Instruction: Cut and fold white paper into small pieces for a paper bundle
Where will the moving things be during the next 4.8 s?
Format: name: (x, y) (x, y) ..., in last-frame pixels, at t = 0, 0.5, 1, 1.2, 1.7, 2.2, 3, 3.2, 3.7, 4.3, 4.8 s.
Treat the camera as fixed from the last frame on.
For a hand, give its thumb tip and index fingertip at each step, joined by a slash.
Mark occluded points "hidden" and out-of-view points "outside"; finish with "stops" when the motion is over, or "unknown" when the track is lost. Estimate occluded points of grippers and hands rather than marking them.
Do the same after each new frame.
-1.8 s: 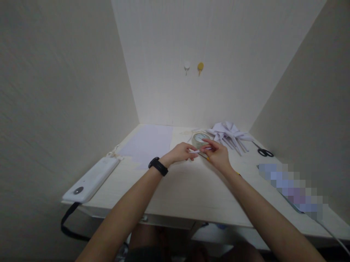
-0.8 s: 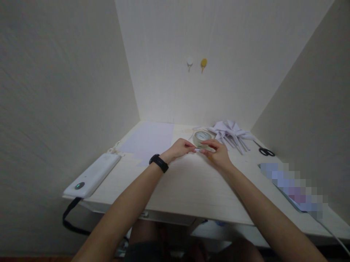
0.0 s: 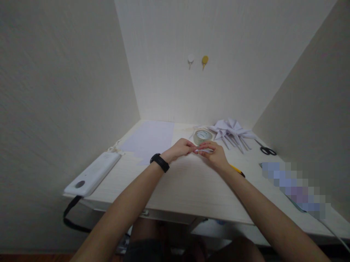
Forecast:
left hand: (198, 149)/(198, 153) (198, 149)/(199, 153) (197, 149)/(196, 150) (197, 148)/(196, 150) (195, 149)/(195, 151) (195, 153)/(195, 152) (194, 149)/(196, 146) (194, 146)/(195, 146) (200, 147)/(203, 145) (200, 147)/(204, 147) (196, 149)/(198, 150)
right hand: (198, 150)/(198, 150) (199, 148)/(199, 149) (201, 147)/(205, 145) (201, 146)/(204, 148) (199, 149)/(196, 151) (198, 154)/(197, 157) (201, 149)/(201, 148) (201, 146)/(202, 146) (201, 145)/(200, 146) (201, 145)/(199, 147) (201, 149)/(199, 149)

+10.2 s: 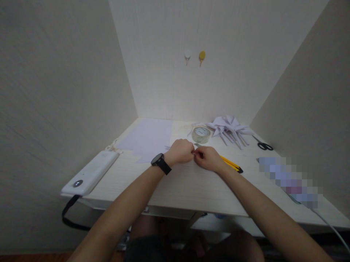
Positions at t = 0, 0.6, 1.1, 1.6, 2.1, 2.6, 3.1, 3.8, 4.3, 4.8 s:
left hand: (193, 153)/(190, 154) (191, 154)/(190, 155) (191, 153)/(190, 154) (189, 158)/(193, 160) (189, 157)/(193, 159) (189, 155)/(192, 158) (191, 157)/(194, 159) (193, 157)/(193, 159) (199, 149)/(194, 153) (199, 152)/(196, 154)
right hand: (197, 156)/(194, 156) (197, 157)/(195, 159) (197, 157)/(196, 159) (196, 160)/(195, 163) (197, 162)/(196, 162) (199, 159)/(200, 161) (193, 157)/(196, 160) (194, 155)/(196, 156) (198, 149)/(200, 150) (196, 151)/(199, 153)

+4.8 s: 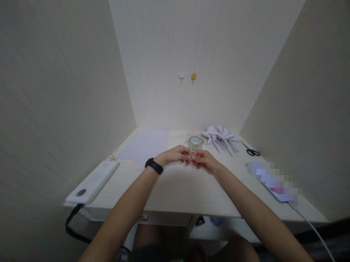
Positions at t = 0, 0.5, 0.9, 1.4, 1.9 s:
small folded white paper strip: (192, 158) (193, 161) (193, 169) (190, 170) (195, 171)
yellow utility knife: (197, 155) (197, 155) (197, 155) (209, 161) (218, 162)
left hand: (194, 159)/(192, 161) (196, 162)/(194, 164) (192, 168)/(190, 171) (188, 173)/(191, 174) (193, 166)/(194, 164)
right hand: (192, 158)/(195, 160) (193, 162)/(192, 163) (195, 170)/(198, 172) (217, 169)/(220, 166) (233, 173)/(234, 168)

